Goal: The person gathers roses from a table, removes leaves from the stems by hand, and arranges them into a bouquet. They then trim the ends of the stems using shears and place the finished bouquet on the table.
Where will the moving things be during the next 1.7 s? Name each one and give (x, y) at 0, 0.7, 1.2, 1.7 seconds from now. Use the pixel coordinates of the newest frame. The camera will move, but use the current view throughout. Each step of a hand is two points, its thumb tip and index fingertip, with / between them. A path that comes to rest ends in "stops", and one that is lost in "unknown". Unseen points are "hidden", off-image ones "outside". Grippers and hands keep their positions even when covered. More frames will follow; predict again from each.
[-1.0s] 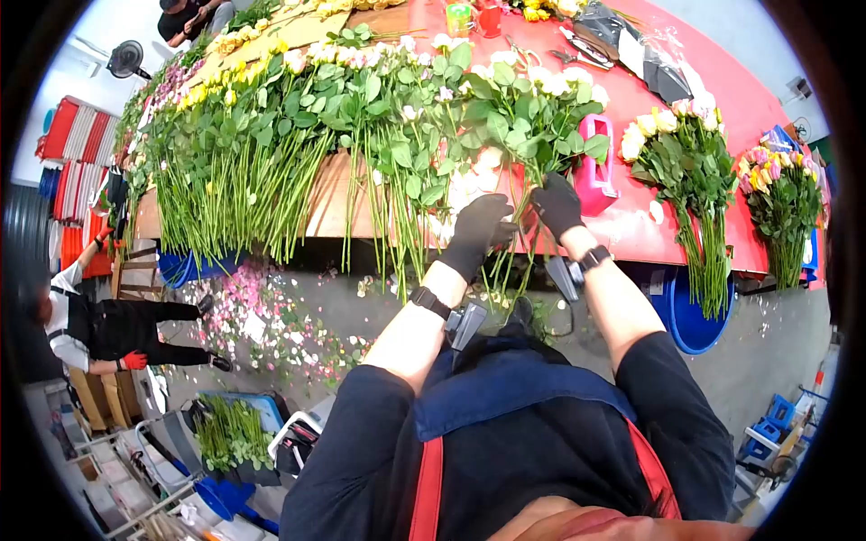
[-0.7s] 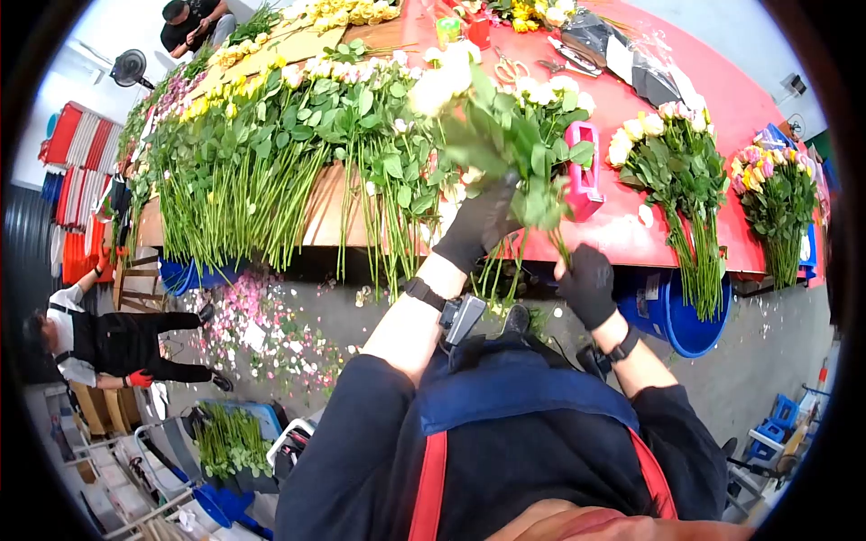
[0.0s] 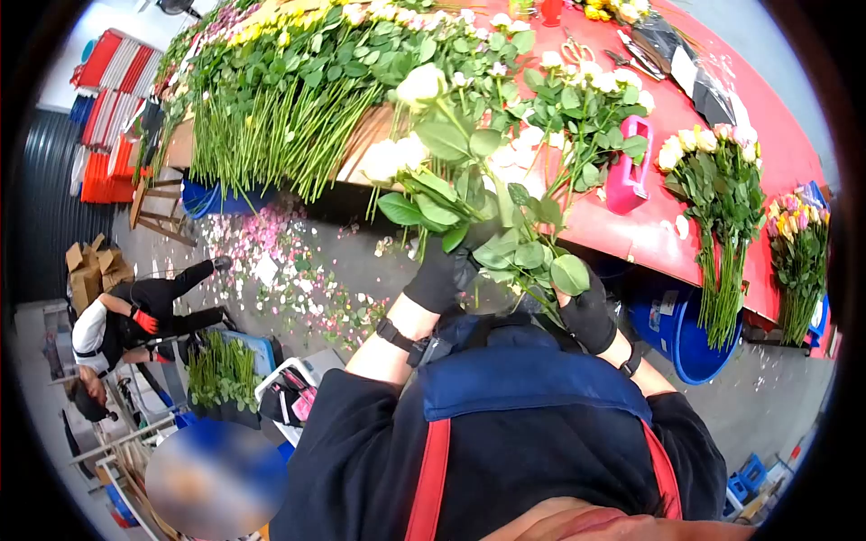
bunch of white roses: (467, 200) (336, 214) (333, 200) (342, 172)
left hand: (468, 223)/(484, 212) (342, 217)/(356, 206) (334, 191)/(353, 178) (345, 160)/(368, 147)
right hand: (553, 286)/(556, 266) (400, 275)/(404, 261) (391, 275)/(393, 259) (492, 180)/(501, 181)

